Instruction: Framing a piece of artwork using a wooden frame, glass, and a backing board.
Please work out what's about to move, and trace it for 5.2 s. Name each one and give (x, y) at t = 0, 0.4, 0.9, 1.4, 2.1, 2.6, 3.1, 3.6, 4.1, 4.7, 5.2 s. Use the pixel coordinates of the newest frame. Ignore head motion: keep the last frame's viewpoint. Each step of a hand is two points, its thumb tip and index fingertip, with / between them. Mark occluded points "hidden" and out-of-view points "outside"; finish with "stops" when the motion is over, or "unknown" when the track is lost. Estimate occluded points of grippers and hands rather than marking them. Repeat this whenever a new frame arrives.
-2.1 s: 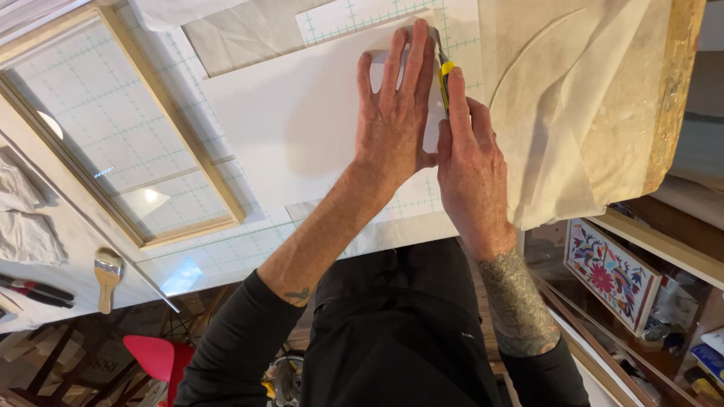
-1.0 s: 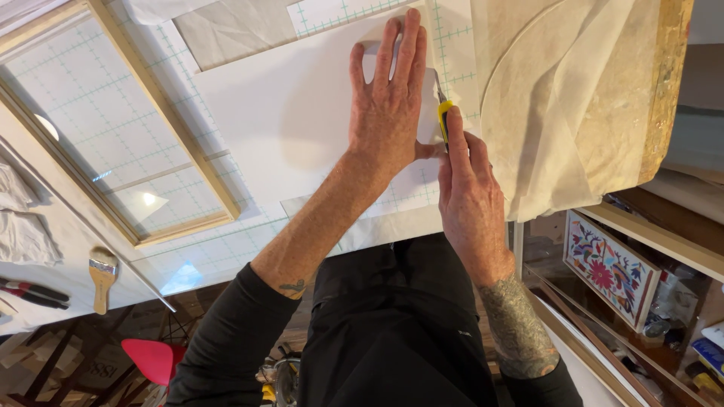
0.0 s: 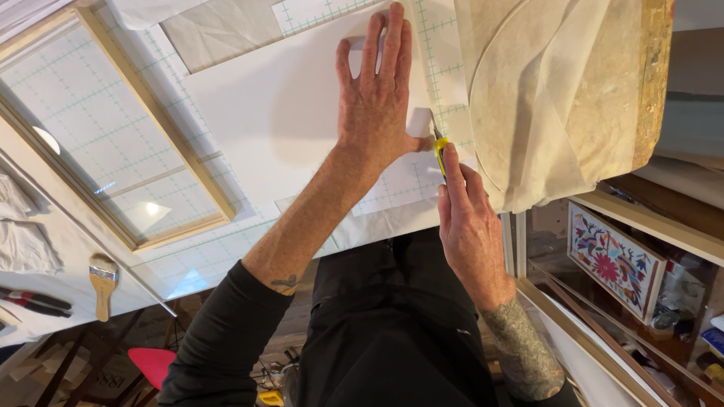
yellow and black utility knife: (441, 151) (446, 168) (452, 183) (455, 193) (470, 59) (474, 69) (475, 93) (473, 105) (476, 99) (465, 84) (464, 106)
right hand: (440, 192)/(451, 145) (445, 206)/(456, 161) (451, 221)/(460, 179) (454, 231)/(464, 191) (442, 102)/(477, 48) (443, 115)/(478, 58) (445, 147)/(480, 77) (448, 144)/(480, 84) (452, 142)/(481, 83) (443, 114)/(472, 69) (444, 153)/(469, 85)

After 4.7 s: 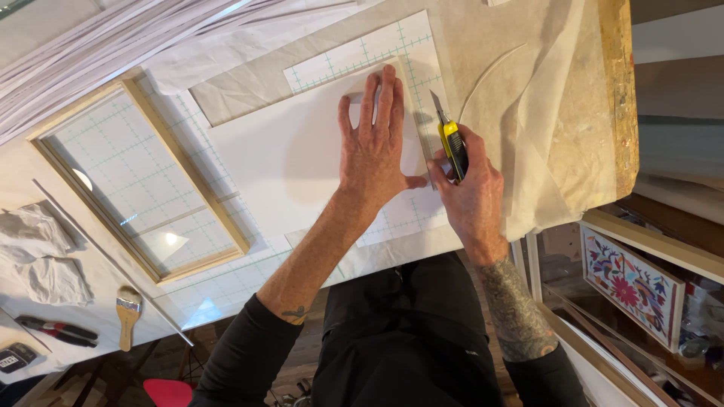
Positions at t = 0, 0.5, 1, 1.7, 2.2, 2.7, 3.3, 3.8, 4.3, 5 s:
yellow and black utility knife: (450, 139) (451, 157) (455, 147) (536, 83) (494, 117) (411, 92) (406, 95) (407, 103) (429, 54) (476, 196)
thin straight white offcut strip: (419, 130) (419, 130) (421, 133) (448, 81) (449, 110) stops
left hand: (428, 185)/(393, 83) (422, 186)/(393, 83) (424, 187)/(392, 84) (421, 187)/(393, 83) (418, 186)/(390, 81) (416, 173)/(394, 84) (412, 169)/(394, 82) (415, 175)/(390, 82) (421, 187)/(390, 83) (385, 135)/(361, 76)
right hand: (432, 164)/(455, 126) (434, 197)/(454, 140) (443, 172)/(463, 129) (483, 106)/(525, 78) (476, 137)/(502, 98) (415, 129)/(421, 76) (413, 135)/(416, 79) (417, 144)/(419, 88) (420, 94)/(437, 47) (448, 205)/(449, 200)

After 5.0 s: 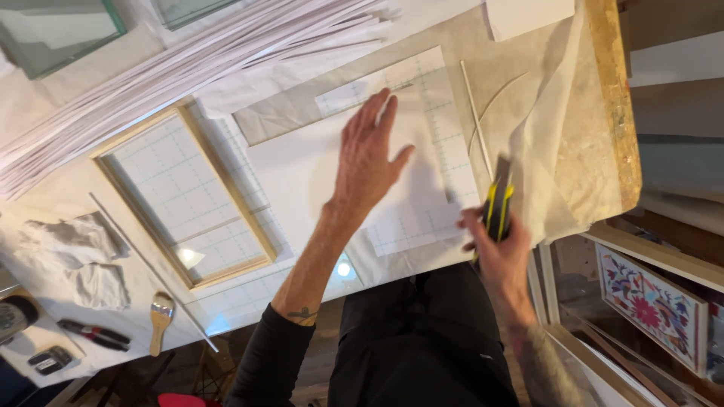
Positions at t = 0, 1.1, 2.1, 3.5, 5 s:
yellow and black utility knife: (497, 209) (429, 251) (393, 156) (465, 141) (405, 103)
white backing board: (345, 170) (366, 145) (355, 164) (356, 156) (346, 153)
left hand: (411, 151)/(392, 98) (317, 133)/(302, 116) (314, 207)/(302, 195) (411, 228)/(394, 146) (411, 227)/(391, 140)
right hand: (470, 217)/(471, 213) (399, 263)/(425, 218) (379, 184)/(389, 155) (439, 162)/(451, 153) (410, 134)/(415, 88)

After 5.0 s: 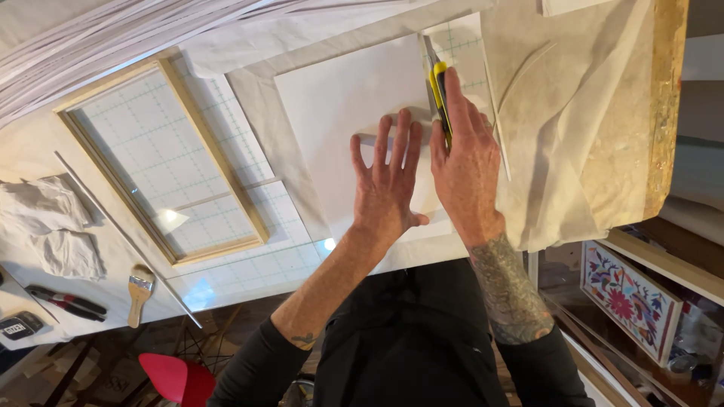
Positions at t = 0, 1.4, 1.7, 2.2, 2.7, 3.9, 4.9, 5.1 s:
yellow and black utility knife: (438, 86) (432, 84) (456, 84) (458, 108) (437, 88) (429, 84) (432, 96) (435, 103)
right hand: (438, 122)/(454, 69) (433, 121)/(443, 71) (448, 127)/(479, 82) (455, 147)/(479, 93) (435, 126)/(448, 78) (431, 123)/(441, 75) (434, 135)/(444, 89) (436, 141)/(447, 96)

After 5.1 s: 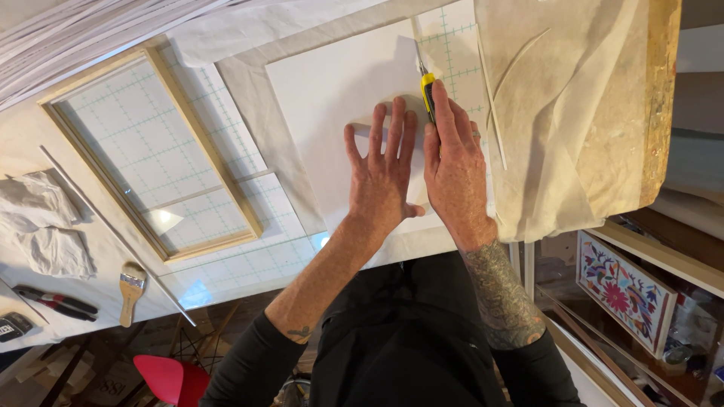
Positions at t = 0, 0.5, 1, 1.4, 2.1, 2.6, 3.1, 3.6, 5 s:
yellow and black utility knife: (428, 89) (433, 110) (437, 134) (441, 150) (446, 181) (452, 201) (456, 223) (459, 235) (467, 265)
right hand: (429, 130)/(440, 82) (434, 148)/(444, 101) (438, 172)/(450, 127) (442, 187)/(452, 146) (446, 214)/(457, 176) (450, 234)/(461, 197) (455, 254)/(466, 219) (458, 267)/(469, 234) (469, 295)/(479, 262)

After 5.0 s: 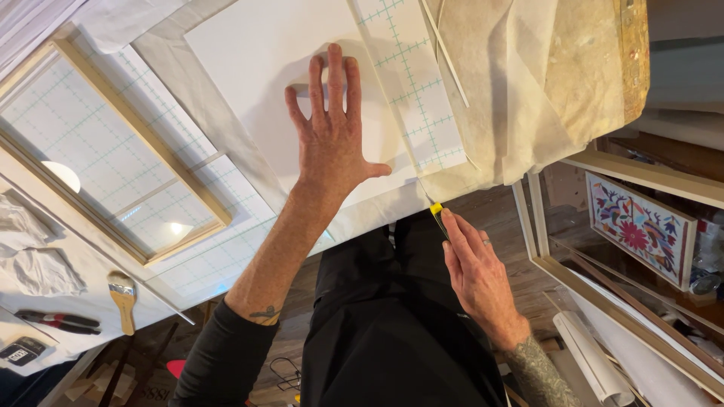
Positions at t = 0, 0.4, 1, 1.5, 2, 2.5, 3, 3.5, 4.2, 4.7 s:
yellow and black utility knife: (438, 215) (443, 219) (446, 168) (502, 145) (649, 24) (391, 15) outside stops
thin white edge trimming strip: hidden hidden (386, 83) (381, 77) (452, 11) (383, 85) hidden hidden hidden hidden
right hand: (444, 247)/(449, 210) (451, 253)/(456, 218) (428, 189)/(453, 165) (463, 153)/(484, 141) (548, 35)/(604, 27) (396, 53)/outside (357, 43)/outside (356, 49)/outside stops

